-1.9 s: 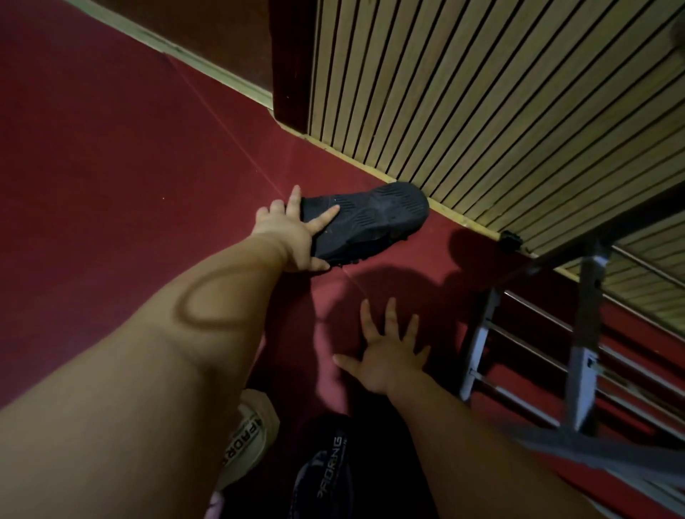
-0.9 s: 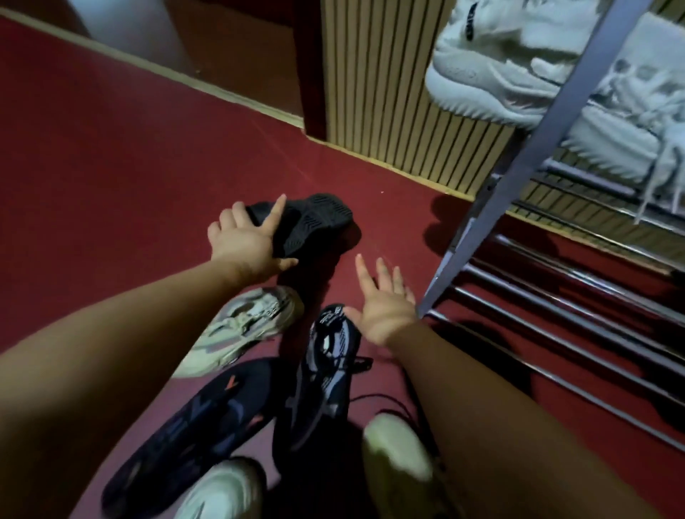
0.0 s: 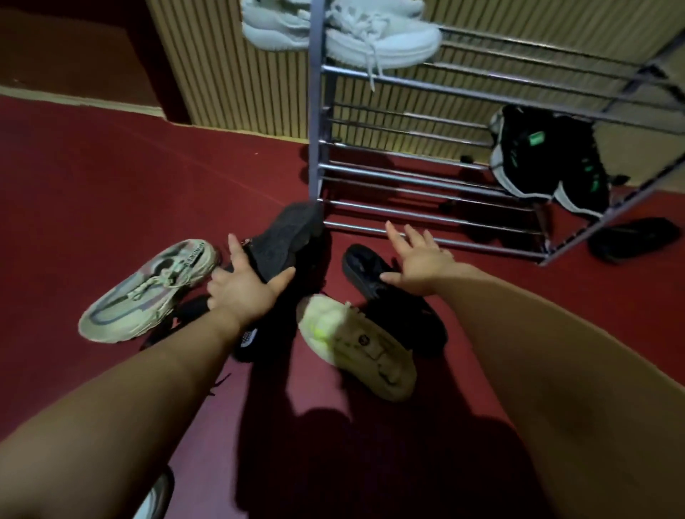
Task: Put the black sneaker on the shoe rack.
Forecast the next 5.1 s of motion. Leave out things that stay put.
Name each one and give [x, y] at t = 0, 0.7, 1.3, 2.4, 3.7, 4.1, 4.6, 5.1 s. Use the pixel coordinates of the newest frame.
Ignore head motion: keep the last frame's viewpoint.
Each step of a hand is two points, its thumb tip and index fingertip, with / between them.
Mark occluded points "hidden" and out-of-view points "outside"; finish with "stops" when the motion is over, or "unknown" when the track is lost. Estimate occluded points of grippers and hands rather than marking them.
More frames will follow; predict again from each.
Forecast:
black sneaker with red tabs: [278, 250] [450, 256] [479, 296] [494, 322] [498, 300] stops
left hand: [293, 266]/[227, 232] [494, 251]/[451, 257] [523, 285]/[510, 315] [495, 385]/[493, 310] [569, 326]/[569, 293] [585, 300]/[567, 275] stops
right hand: [380, 275]/[387, 221] [490, 306]/[516, 220] [523, 320]/[523, 245] [533, 346]/[539, 275] [600, 336]/[626, 317] [598, 304]/[616, 295] [587, 247]/[602, 233] [601, 284]/[609, 264]

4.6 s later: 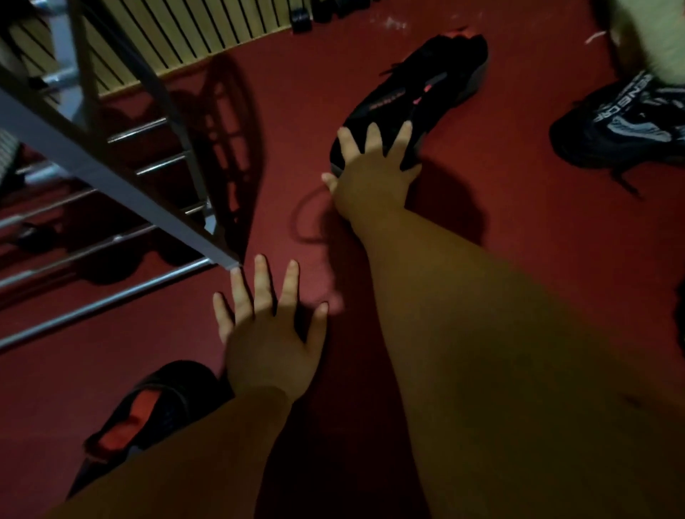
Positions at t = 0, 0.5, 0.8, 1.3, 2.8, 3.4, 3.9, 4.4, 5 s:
black sneaker with red tabs: [144, 419] [144, 419] [144, 419] [144, 419] [190, 471] outside [241, 497] [236, 500] [314, 491]
black sneaker with red tabs: [412, 96] [383, 146] [394, 229] [376, 369] outside stops
left hand: [321, 304]/[290, 262] [321, 305]/[289, 259] [297, 346]/[278, 275] [142, 517]/[111, 408] outside outside outside outside outside
right hand: [326, 169]/[345, 123] [360, 240]/[364, 190] [369, 335]/[388, 272] [341, 464]/[378, 394] outside/[145, 515] outside outside outside outside

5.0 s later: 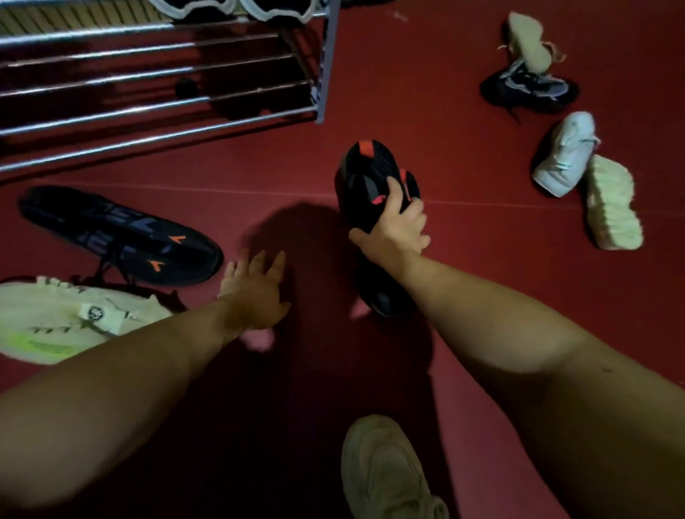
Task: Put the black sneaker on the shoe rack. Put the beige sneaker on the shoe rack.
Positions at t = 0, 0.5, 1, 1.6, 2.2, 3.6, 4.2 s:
black sneaker with red tabs: [375, 219] [444, 241] [450, 238] [448, 235] [409, 160] outside outside
black sneaker with red tabs: [410, 189] [401, 228] [400, 226] [387, 220] [306, 151] outside outside
left hand: [290, 298]/[280, 244] [404, 291]/[379, 236] [414, 299]/[390, 239] [392, 278]/[378, 224] [323, 226]/[297, 157] outside outside
right hand: [351, 229]/[394, 180] [446, 240]/[472, 206] [423, 286]/[463, 248] [421, 279]/[445, 246] [387, 209]/[415, 170] outside outside

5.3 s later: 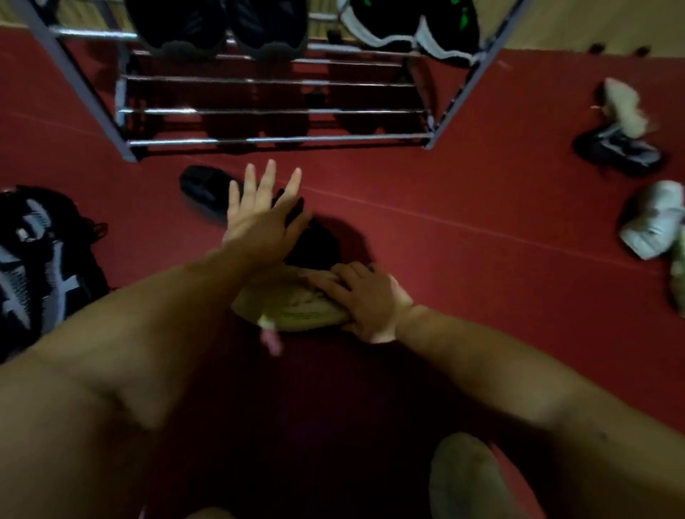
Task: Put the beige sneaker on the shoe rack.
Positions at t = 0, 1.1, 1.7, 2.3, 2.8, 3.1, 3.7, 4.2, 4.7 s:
beige sneaker with neon stripe: [300, 300] [541, 261] [556, 279] [549, 277] [551, 277] [551, 276] [555, 277] [500, 210] [494, 223]
chunky cream sneaker with grey and pink trim: [679, 273] [679, 273] [679, 273] [682, 274] outside [677, 275] [672, 250] stops
left hand: [306, 212]/[296, 168] [612, 205]/[591, 170] [583, 268]/[561, 239] [572, 283]/[558, 247] [573, 285]/[555, 247] [575, 287]/[556, 248] [564, 288]/[564, 240] [525, 231]/[509, 184] [566, 208]/[546, 173]
right hand: [337, 327]/[309, 266] [586, 267]/[577, 231] [668, 294]/outside [661, 296]/[680, 296] outside/[671, 288] [684, 283]/outside [637, 250]/[660, 241] [571, 216]/[586, 196] [584, 214]/[593, 192]

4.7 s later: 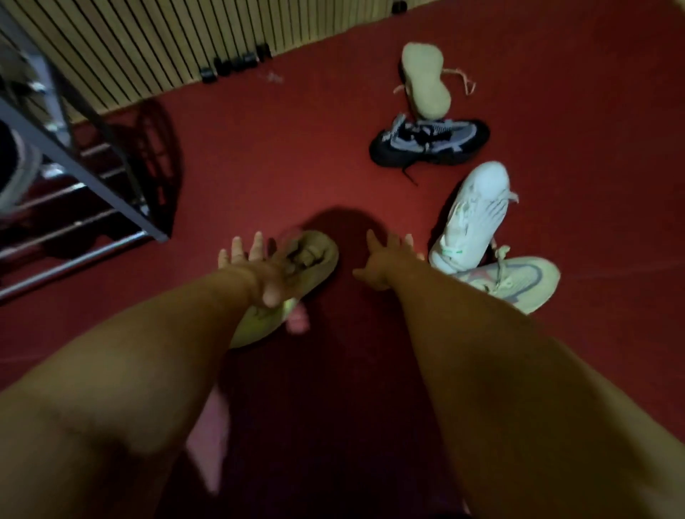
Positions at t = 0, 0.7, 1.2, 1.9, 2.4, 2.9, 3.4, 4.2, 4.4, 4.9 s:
beige sneaker with neon stripe: [425, 80] [425, 80] [425, 80] [413, 75] [409, 92] [381, 152] [329, 178] [175, 318] [135, 362] [65, 396]
left hand: [304, 284]/[286, 238] [332, 95]/[320, 45] [336, 174]/[321, 137] [337, 179]/[322, 141] [323, 176]/[315, 133] [304, 192]/[310, 130] [251, 217]/[246, 146] [84, 397]/[32, 310] [36, 437]/[2, 356] [21, 426]/outside
right hand: [351, 269]/[371, 229] [393, 103]/[421, 68] [405, 107]/[437, 81] [399, 92]/[441, 65] [395, 123]/[445, 81] [373, 190]/[416, 148] [317, 224]/[359, 183] [142, 355]/[151, 287] [86, 371]/[97, 343] [141, 353]/[155, 297]

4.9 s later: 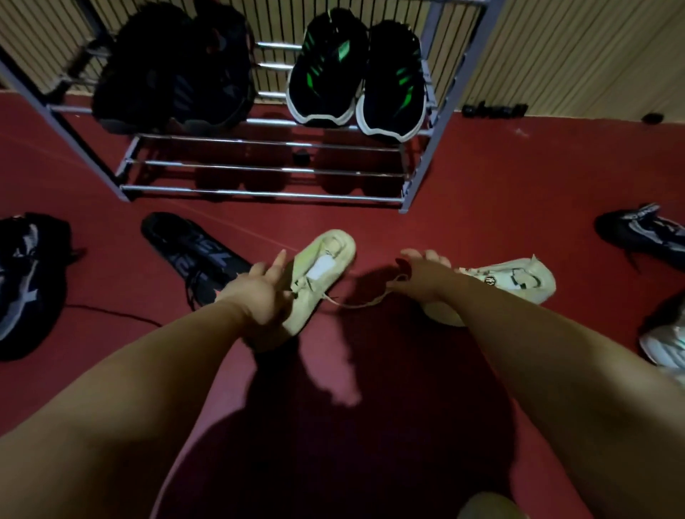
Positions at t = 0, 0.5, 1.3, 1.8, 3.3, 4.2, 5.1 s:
beige sneaker with neon stripe: [495, 289] [489, 291] [469, 289] [416, 323] [408, 275] [373, 179] [373, 190]
beige sneaker with neon stripe: [303, 287] [312, 280] [347, 296] [347, 292] [330, 276] [302, 175] [316, 189]
left hand: [292, 289]/[283, 246] [307, 320]/[296, 260] [353, 359]/[341, 281] [376, 347]/[350, 278] [347, 328]/[331, 268] [326, 215]/[304, 166] [324, 243]/[289, 211]
right hand: [384, 285]/[401, 250] [434, 296]/[425, 270] [427, 312]/[402, 288] [414, 350]/[397, 325] [386, 324]/[418, 273] [345, 213]/[361, 181] [375, 230]/[377, 223]

